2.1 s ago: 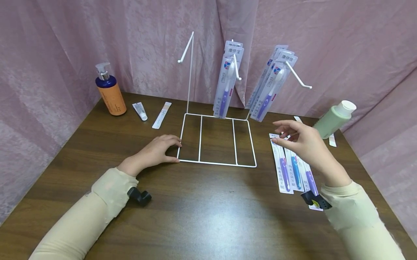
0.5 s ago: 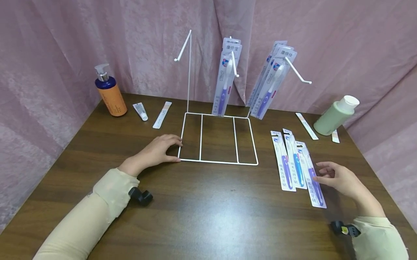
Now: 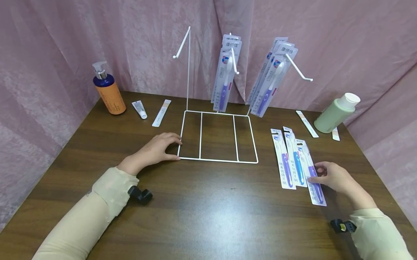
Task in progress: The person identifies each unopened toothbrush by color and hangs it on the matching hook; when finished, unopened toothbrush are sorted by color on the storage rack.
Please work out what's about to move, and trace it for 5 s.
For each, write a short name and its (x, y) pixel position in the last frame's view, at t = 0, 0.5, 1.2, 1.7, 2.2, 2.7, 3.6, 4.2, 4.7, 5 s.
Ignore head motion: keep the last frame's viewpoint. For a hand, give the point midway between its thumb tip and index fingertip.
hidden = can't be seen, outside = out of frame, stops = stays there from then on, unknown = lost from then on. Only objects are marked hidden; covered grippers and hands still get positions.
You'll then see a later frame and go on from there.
purple toothbrush in blister pack: (311, 172) (313, 172) (315, 172) (317, 173) (323, 169) (333, 151) (341, 122) (305, 111) (267, 109) (255, 107)
right hand: (309, 174) (309, 173) (311, 172) (313, 171) (320, 168) (332, 154) (337, 134) (303, 127) (269, 123) (259, 121)

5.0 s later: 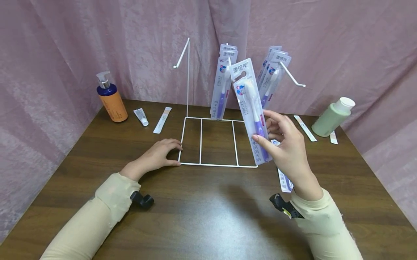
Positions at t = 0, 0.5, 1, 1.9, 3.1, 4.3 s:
purple toothbrush in blister pack: (251, 112) (243, 114) (236, 107) (231, 97) (222, 87) (225, 88)
right hand: (256, 125) (248, 124) (239, 118) (232, 107) (224, 104) (240, 110)

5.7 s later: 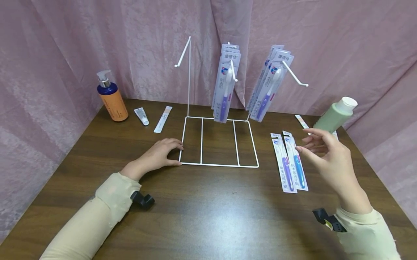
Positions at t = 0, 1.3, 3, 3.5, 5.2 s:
blue toothbrush in blister pack: (295, 160) (295, 160) (301, 162) (307, 155) (309, 121)
right hand: (298, 140) (296, 152) (297, 157) (303, 151) (308, 130)

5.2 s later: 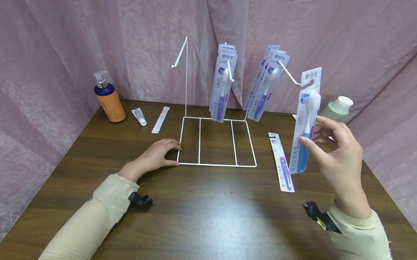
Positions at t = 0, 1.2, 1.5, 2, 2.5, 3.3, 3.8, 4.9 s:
blue toothbrush in blister pack: (306, 121) (243, 111) (240, 112) (236, 109) (232, 104) (225, 95) (225, 93) (222, 92)
right hand: (305, 129) (246, 116) (243, 116) (238, 114) (233, 108) (224, 101) (223, 101) (234, 107)

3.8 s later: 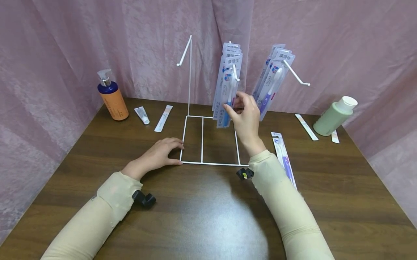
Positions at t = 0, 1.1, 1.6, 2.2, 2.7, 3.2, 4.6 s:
right hand: (227, 100) (238, 106) (256, 119) (282, 131) (290, 143) (288, 152) (285, 160)

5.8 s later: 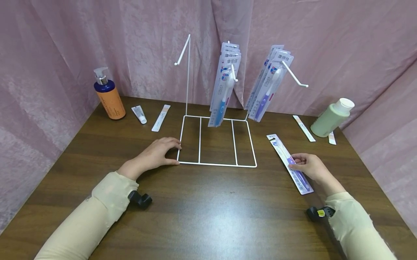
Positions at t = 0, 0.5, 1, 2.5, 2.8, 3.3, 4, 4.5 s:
purple toothbrush in blister pack: (290, 164) (293, 157) (302, 144) (310, 120) (305, 120) (296, 120) (284, 109) (279, 100)
right hand: (287, 162) (292, 157) (302, 148) (305, 136) (300, 136) (292, 134) (280, 121) (274, 112)

